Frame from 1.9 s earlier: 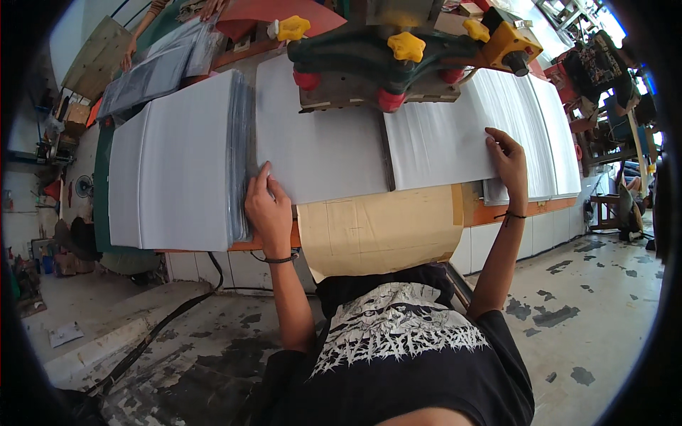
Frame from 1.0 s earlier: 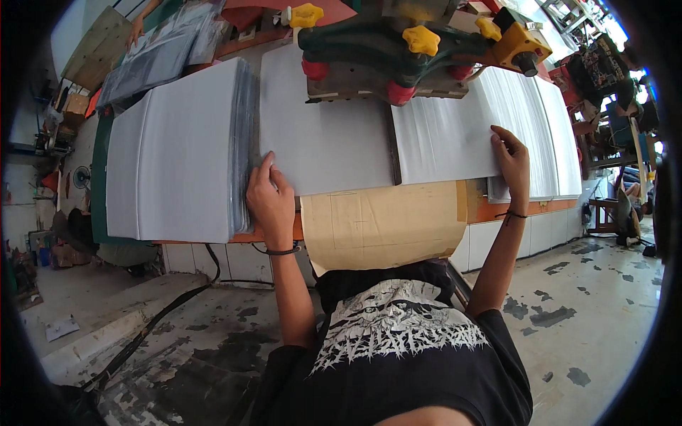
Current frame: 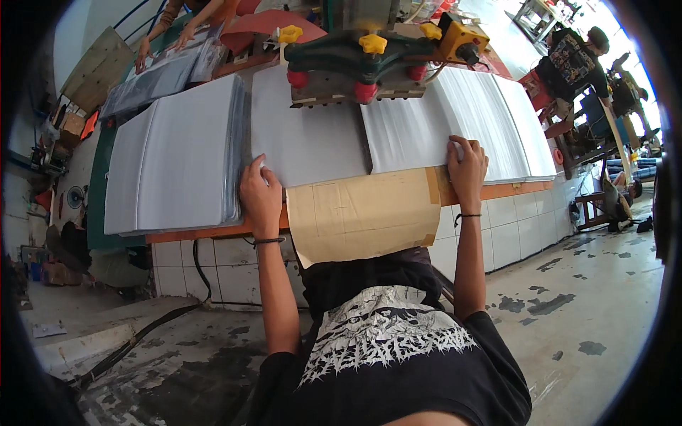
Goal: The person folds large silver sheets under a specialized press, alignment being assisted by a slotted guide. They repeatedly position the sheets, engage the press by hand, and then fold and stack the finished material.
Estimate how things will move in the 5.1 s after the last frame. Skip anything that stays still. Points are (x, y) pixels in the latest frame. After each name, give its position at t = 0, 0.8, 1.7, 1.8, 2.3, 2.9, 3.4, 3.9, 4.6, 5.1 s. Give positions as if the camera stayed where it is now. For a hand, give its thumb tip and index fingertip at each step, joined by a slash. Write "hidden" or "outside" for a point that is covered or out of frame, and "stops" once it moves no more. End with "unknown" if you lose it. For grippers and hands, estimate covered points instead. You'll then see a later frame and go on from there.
left hand: (263, 168)/(262, 157) (265, 177)/(263, 165) (263, 175)/(260, 167) (263, 176)/(260, 168) (273, 175)/(264, 166) (363, 180)/(359, 160) (368, 186)/(356, 156) (300, 193)/(276, 162) stops
right hand: (453, 145)/(454, 138) (454, 150)/(456, 148) (456, 153)/(469, 142) (456, 153)/(469, 142) (460, 152)/(468, 141) (379, 175)/(376, 160) (369, 175)/(370, 146) (421, 155)/(427, 134) (428, 147)/(430, 130) (380, 160)/(374, 149)

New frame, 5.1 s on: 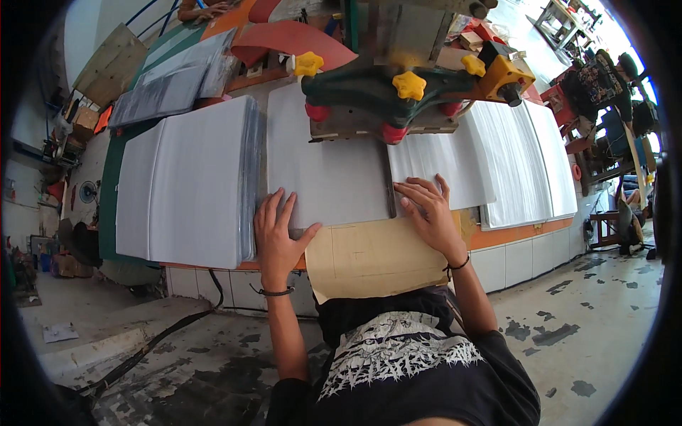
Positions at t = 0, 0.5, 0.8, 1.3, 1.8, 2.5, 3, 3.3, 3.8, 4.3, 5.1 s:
left hand: (317, 225)/(293, 193) (317, 225)/(293, 194) (317, 224)/(294, 193) (317, 225)/(293, 195) (315, 225)/(293, 194) (316, 222)/(293, 193) (312, 214)/(291, 190) (304, 211)/(290, 193) (298, 209)/(291, 197) stops
right hand: (404, 200)/(398, 185) (414, 194)/(408, 176) (413, 195)/(407, 176) (397, 215)/(403, 176) (397, 215)/(412, 169) (473, 174)/(488, 156) (484, 172)/(482, 164) (482, 168)/(480, 165) (486, 167)/(479, 171) (482, 168)/(478, 170) (479, 178)/(480, 170)

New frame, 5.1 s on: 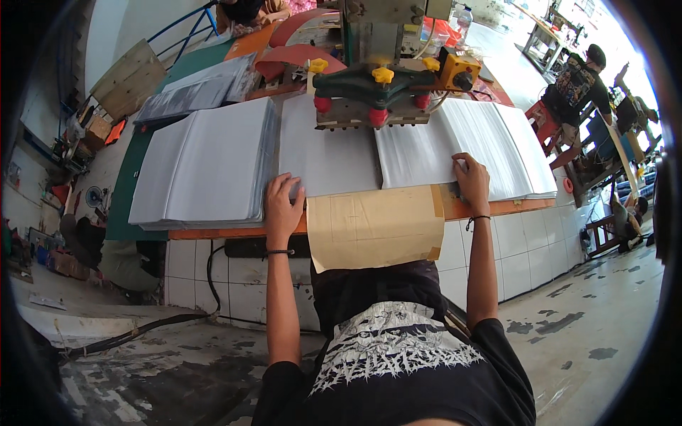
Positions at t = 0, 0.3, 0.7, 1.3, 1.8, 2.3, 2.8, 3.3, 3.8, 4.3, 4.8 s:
silver plastic sleeve sheet: (375, 144) (375, 142) (375, 142) (376, 142) (372, 145) (373, 144) (435, 153) (495, 150) (504, 154) (496, 157) (497, 155)
left hand: (301, 188)/(297, 179) (302, 187)/(296, 179) (301, 186)/(296, 178) (302, 186)/(296, 177) (318, 199)/(298, 177) (315, 199)/(297, 181) (391, 246)/(386, 214) (451, 237)/(465, 208) (473, 213)/(475, 182) (483, 209)/(480, 182) (481, 208)/(479, 186)
right hand: (456, 163)/(456, 158) (457, 163)/(457, 156) (458, 163)/(458, 157) (458, 162)/(458, 155) (458, 165)/(465, 150) (441, 161)/(446, 158) (515, 171)/(515, 169) (555, 170)/(554, 167) (558, 184)/(557, 193) stops

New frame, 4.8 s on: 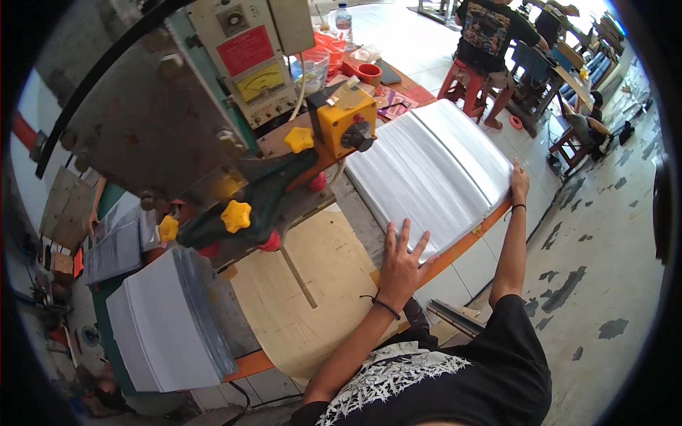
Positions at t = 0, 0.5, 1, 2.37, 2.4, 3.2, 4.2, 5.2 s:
silver plastic sleeve sheet: (437, 168) (440, 170) (443, 165) (439, 177) (437, 176) (439, 175) (445, 184) (420, 189)
left hand: (437, 257)/(427, 232) (437, 254)/(431, 228) (438, 254)/(429, 226) (464, 246)/(464, 223) (460, 243)/(460, 221) (457, 241)/(458, 219) (458, 244)/(459, 221) (233, 374)/(202, 359)
right hand: (514, 158)/(515, 169) (516, 155)/(513, 168) (516, 157)/(515, 166) (392, 136)/(388, 124) (382, 136)/(379, 126) (363, 142)/(364, 138) (358, 147)/(357, 139) (410, 137)/(408, 126)

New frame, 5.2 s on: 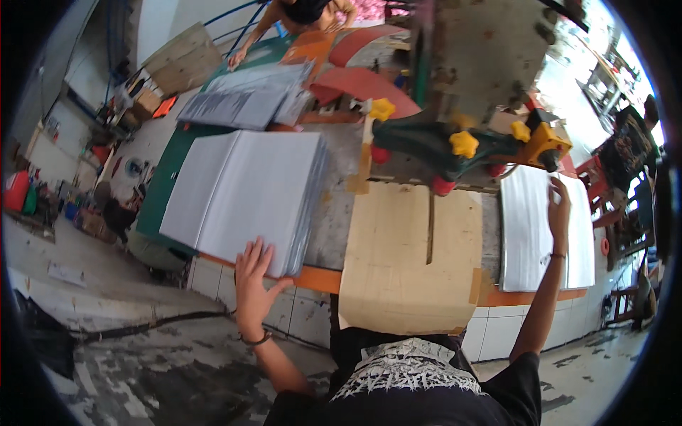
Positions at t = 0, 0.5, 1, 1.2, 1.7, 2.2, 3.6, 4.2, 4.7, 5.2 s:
silver plastic sleeve sheet: (237, 197) (232, 200) (266, 226) (267, 229) (307, 250) (331, 242) (411, 224) (412, 227) (412, 228) (413, 221)
left hand: (289, 278)/(270, 246) (246, 242)/(241, 246) (269, 280)/(255, 273) (212, 284)/(207, 286) (209, 296)/(200, 289) (244, 284)/(237, 272) (316, 250)/(311, 233) (315, 256)/(312, 236) (318, 260)/(317, 249) (238, 274)/(226, 273)
right hand: (550, 188)/(552, 178) (510, 258)/(505, 246) (356, 246)/(359, 231) (360, 257)/(365, 234) (405, 282)/(407, 270) (427, 282)/(424, 276) (506, 235)/(510, 225) (495, 266)/(509, 242) (488, 290)/(501, 271) (305, 180)/(316, 184)

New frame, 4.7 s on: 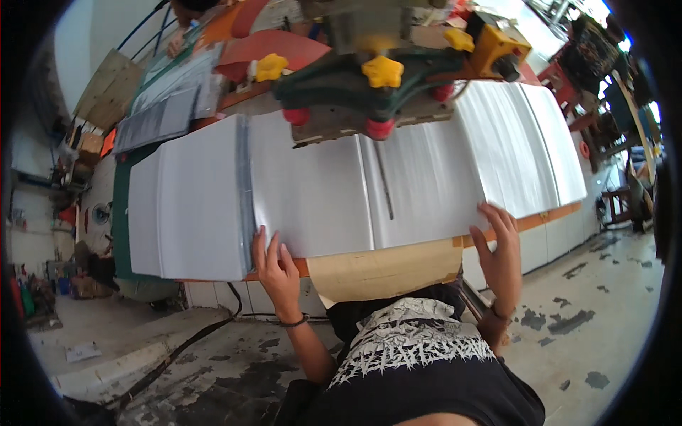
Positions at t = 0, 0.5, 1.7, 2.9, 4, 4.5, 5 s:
silver plastic sleeve sheet: (367, 183) (365, 174) (365, 174) (364, 182) (377, 178) stops
left hand: (279, 247)/(274, 235) (210, 288)/(202, 288) (203, 282)/(201, 266) (287, 234)/(262, 223) (278, 220)/(265, 207) (287, 217)/(275, 201) (286, 219)/(275, 202)
right hand: (472, 231)/(481, 207) (236, 170)/(253, 167) (213, 179)/(252, 163) (460, 203)/(466, 182) (468, 172)/(476, 149) (482, 163)/(490, 150) (486, 172)/(489, 154)

